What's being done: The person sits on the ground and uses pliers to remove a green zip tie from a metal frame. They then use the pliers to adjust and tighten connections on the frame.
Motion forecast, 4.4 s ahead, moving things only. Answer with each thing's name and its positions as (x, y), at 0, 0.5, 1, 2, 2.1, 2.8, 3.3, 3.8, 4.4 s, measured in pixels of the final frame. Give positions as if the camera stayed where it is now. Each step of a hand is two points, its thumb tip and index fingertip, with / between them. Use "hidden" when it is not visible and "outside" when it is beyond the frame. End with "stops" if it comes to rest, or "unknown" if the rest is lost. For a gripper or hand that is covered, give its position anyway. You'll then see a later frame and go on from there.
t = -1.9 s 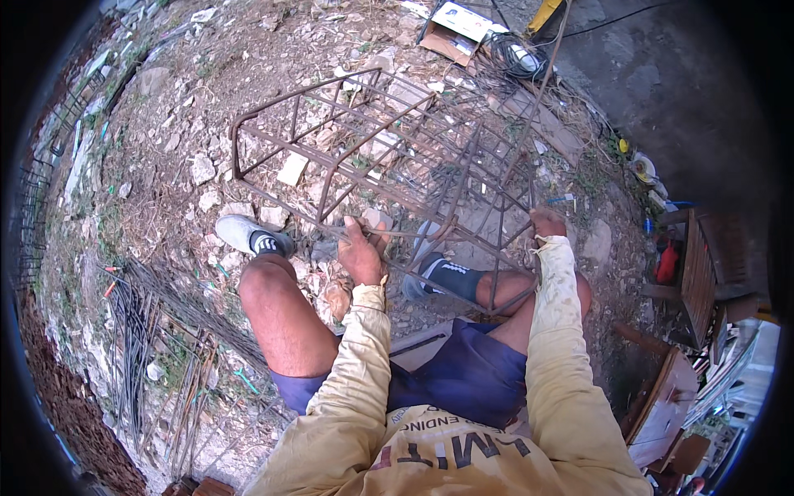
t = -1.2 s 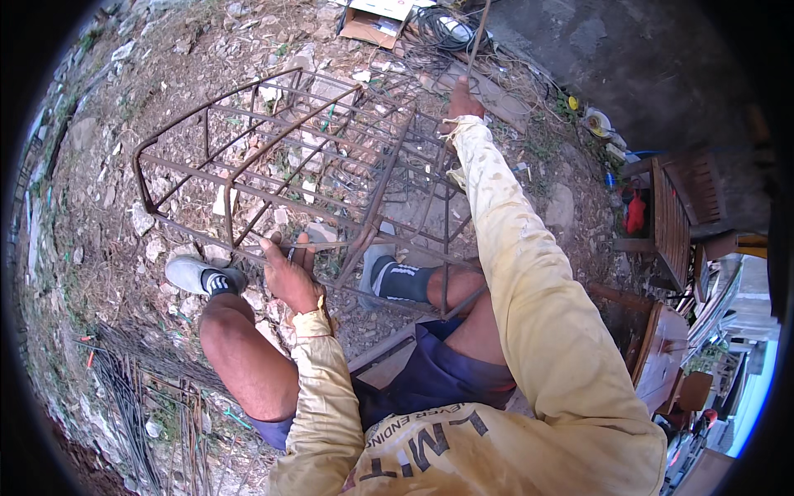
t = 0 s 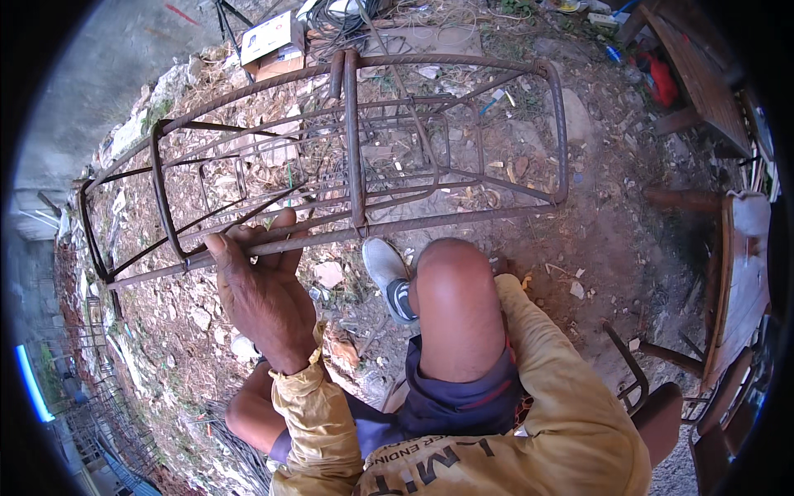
rusty rebar cage frame: (335, 161) (312, 125) (297, 178) (194, 232) (186, 238) (193, 295) (214, 285) (210, 284) (220, 264)
metal pliers: hidden (460, 260) (464, 262) (407, 132) (415, 148) (405, 159) (322, 182) (320, 194) (354, 167)
thin bent rebar rod: (341, 217) (300, 178) (313, 213) (213, 227) (212, 230) (231, 283) (239, 255) (235, 282) (245, 264)
left hand: (201, 250)/(242, 235) (190, 183)/(223, 174) (236, 264)/(265, 244) (159, 256)/(177, 250) (164, 248)/(183, 243) (168, 330)/(180, 319) (174, 311)/(190, 290) (176, 370)/(198, 357) (186, 347)/(189, 356)
right hand: (487, 290)/(488, 286) (460, 292)/(465, 289) (468, 289)/(470, 281) (413, 92)/(407, 96) (420, 101)/(414, 104) (404, 107)/(398, 126) (306, 201)/(307, 181) (310, 210)/(313, 189) (333, 182)/(342, 164)

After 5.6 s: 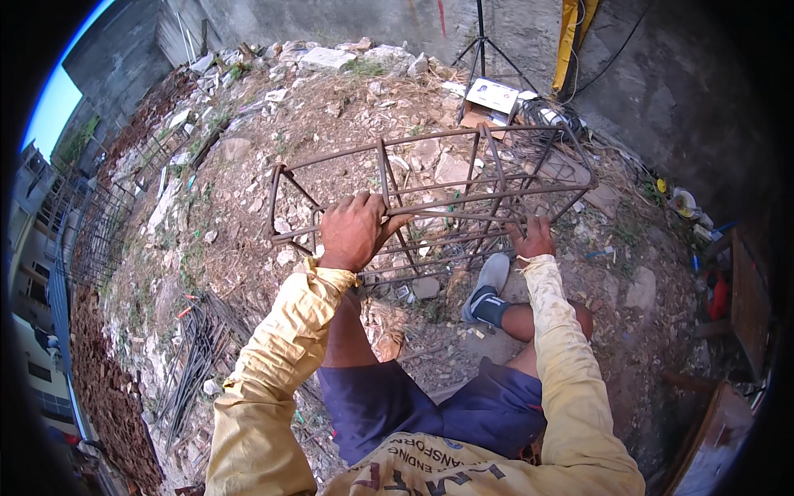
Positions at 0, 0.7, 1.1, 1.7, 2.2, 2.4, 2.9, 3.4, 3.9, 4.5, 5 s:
rusty rebar cage frame: (428, 198) (429, 200) (439, 197) (442, 200) (434, 202) (432, 199) (422, 194) (410, 197) (457, 204) (443, 198) (457, 195)
metal pliers: (521, 223) (525, 222) (513, 223) (494, 229) (486, 226) (488, 227) (489, 229) (486, 231) (521, 231) (508, 228) (518, 227)
thin bent rebar rod: (453, 216) (465, 213) (455, 207) (444, 213) (437, 215) (436, 215) (438, 209) (424, 213) (479, 211) (460, 209) (474, 210)
left hand: (405, 221)/(376, 208) (408, 211)/(403, 201) (399, 202)/(395, 190) (401, 207)/(380, 192) (395, 210)/(370, 198) (389, 210)/(369, 197) (390, 209)/(371, 189) (381, 211)/(359, 197) (447, 209)/(421, 190) (428, 210)/(405, 188) (449, 207)/(420, 194)
right hand: (508, 228)/(527, 215) (512, 227)/(529, 213) (500, 226)/(519, 214) (483, 232)/(499, 223) (478, 233)/(496, 223) (478, 233)/(495, 225) (479, 232)/(494, 225) (475, 235)/(491, 226) (510, 232)/(522, 225) (501, 231)/(513, 223) (509, 234)/(524, 226)

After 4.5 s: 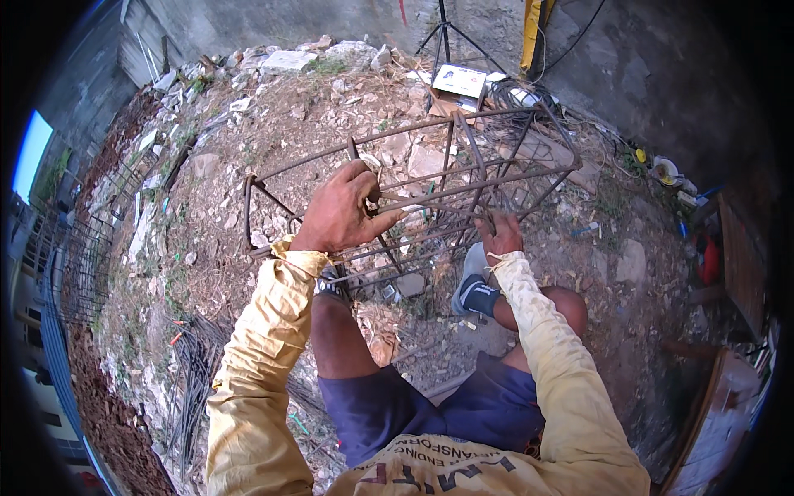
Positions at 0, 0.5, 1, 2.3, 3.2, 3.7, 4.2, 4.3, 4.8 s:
rusty rebar cage frame: (416, 196) (430, 191) (429, 189) (421, 197) (427, 192) (414, 195) (426, 185) (423, 193) (443, 190)
metal pliers: (488, 218) (498, 216) (491, 220) (501, 221) (514, 210) (498, 213) (526, 242) (530, 239) (519, 235)
thin bent rebar rod: (434, 206) (450, 205) (439, 210) (450, 212) (461, 208) (441, 202) hidden hidden hidden
left hand: (399, 213)/(372, 193) (422, 208)/(389, 197) (409, 214)/(377, 202) (412, 211)/(394, 199) (423, 206)/(400, 196) (413, 202)/(384, 183) (330, 313)/(308, 300) (301, 341)/(297, 338) (291, 351)/(289, 357)
right hand: (481, 222)/(493, 212) (489, 224)/(504, 214) (485, 227)/(496, 214) (494, 229)/(499, 215) (503, 217)/(509, 214) (485, 219)/(494, 215) (509, 209)/(511, 213) (516, 207)/(519, 212) (538, 199)/(541, 212)

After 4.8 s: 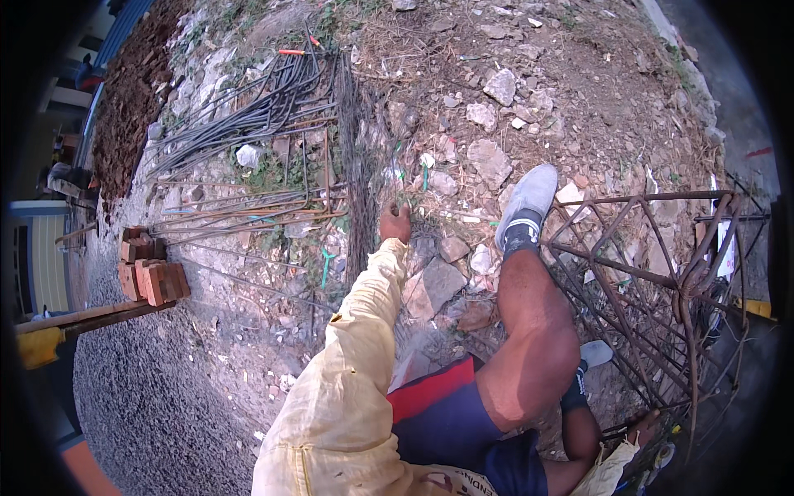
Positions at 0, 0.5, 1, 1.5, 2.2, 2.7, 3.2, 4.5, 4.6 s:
rusty rebar cage frame: (651, 298) (653, 308) (660, 314) (681, 350) (684, 356) (680, 344) (679, 350) (681, 350) (680, 357)
metal pliers: (633, 407) (639, 402) (645, 397) (645, 389) (639, 421) (639, 401) (615, 420) (636, 444) (637, 436)
thin bent rebar rod: hidden hidden (656, 324) (670, 346) (671, 355) (666, 341) (669, 345) (675, 342) (675, 347)
thin tie wire: hidden (393, 172) (443, 250) (656, 399) (656, 396) (650, 386) (653, 388) (657, 393) (648, 390)
left hand: (406, 205)/(393, 203) (399, 171)/(392, 168) (433, 262)/(450, 250) (651, 412)/(653, 379) (657, 387)/(655, 375) (656, 385)/(653, 374) (659, 391)/(656, 373) (664, 395)/(656, 381) (663, 396)/(657, 381)
right hand: (659, 408)/(647, 407) (651, 414)/(644, 415) (647, 390)/(646, 384) (648, 389)/(650, 378) (660, 414)/(658, 403) (649, 395)/(649, 389) (625, 406)/(624, 402) (640, 423)/(639, 423) (630, 398)/(632, 397)

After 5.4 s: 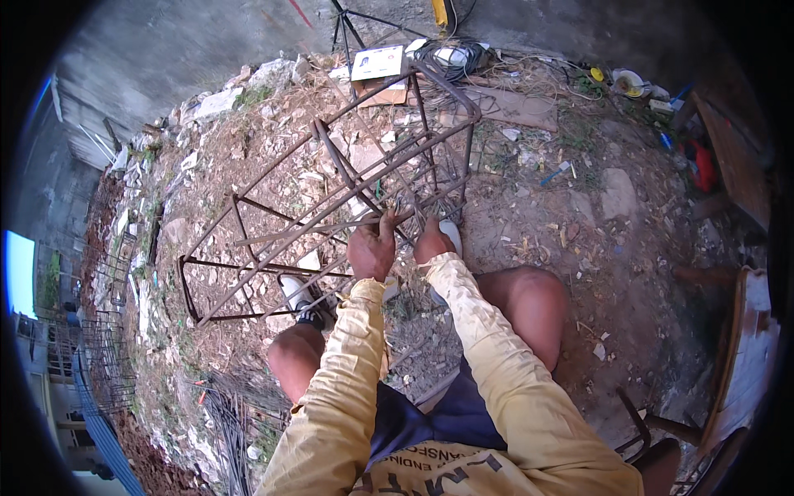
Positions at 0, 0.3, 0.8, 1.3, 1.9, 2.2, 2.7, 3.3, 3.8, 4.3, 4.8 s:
metal pliers: (418, 221) (491, 204) (452, 241) (411, 258) (406, 265) (422, 263) (402, 270) (413, 260) (429, 217) (438, 217) (423, 228)
thin bent rebar rod: (316, 229) (309, 235) (312, 233) (314, 236) (316, 238) (312, 236) (306, 239) (303, 238) (323, 233) (311, 234) (302, 238)
thin tie wire: (403, 213) (393, 218) (399, 217) (400, 216) (411, 207) (412, 227) (403, 223) (407, 220) (416, 208) (415, 210) (408, 209)
left hand: (391, 215)/(388, 221) (390, 217)/(386, 226) (392, 217)/(388, 223) (387, 219)/(381, 224) (413, 203)/(418, 189) (403, 195)/(406, 192) (397, 188)/(397, 190) (395, 192)/(397, 175) (415, 210)/(425, 194) (407, 219)/(404, 205) (400, 207)/(398, 202)
right hand: (423, 240)/(433, 223) (475, 201)/(480, 200) (441, 227)/(441, 232) (414, 212)/(408, 224) (408, 211)/(402, 224) (428, 240)/(424, 246) (404, 241)/(406, 237) (412, 235)/(411, 227) (417, 217)/(414, 210) (420, 216)/(421, 210) (408, 217)/(411, 209)

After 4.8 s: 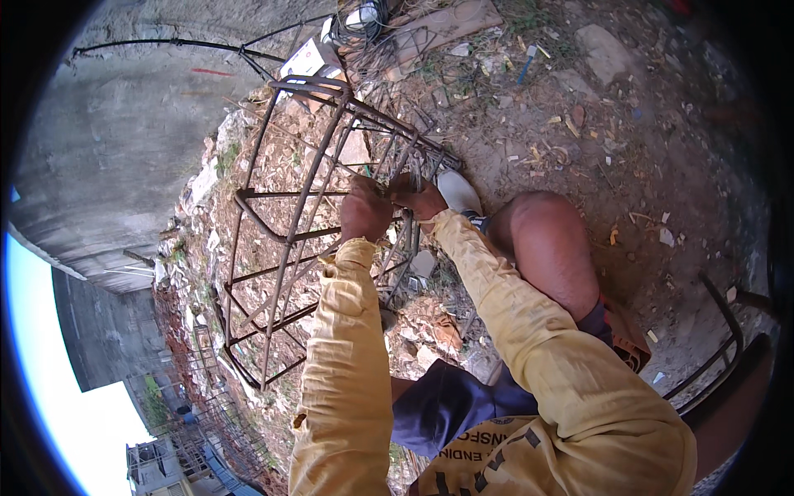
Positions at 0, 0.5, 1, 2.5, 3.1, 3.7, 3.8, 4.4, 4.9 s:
metal pliers: (413, 198) (419, 188) (423, 183) (406, 187) (443, 240) (437, 218) (438, 214) (409, 220) (420, 206)
left hand: (376, 193)/(373, 189) (377, 187)/(368, 184) (383, 184)/(373, 180) (386, 184)/(385, 186) (398, 194)/(387, 189) (384, 188)/(374, 191) (387, 189)/(376, 192) (390, 210)/(387, 202) (381, 186)/(380, 187)
right hand: (392, 197)/(392, 186) (395, 193)/(394, 183) (400, 193)/(399, 187) (404, 202)/(419, 199) (409, 207)/(402, 205) (413, 202)/(415, 205) (415, 199)/(417, 201) (402, 176)/(401, 184) (397, 215)/(398, 199)

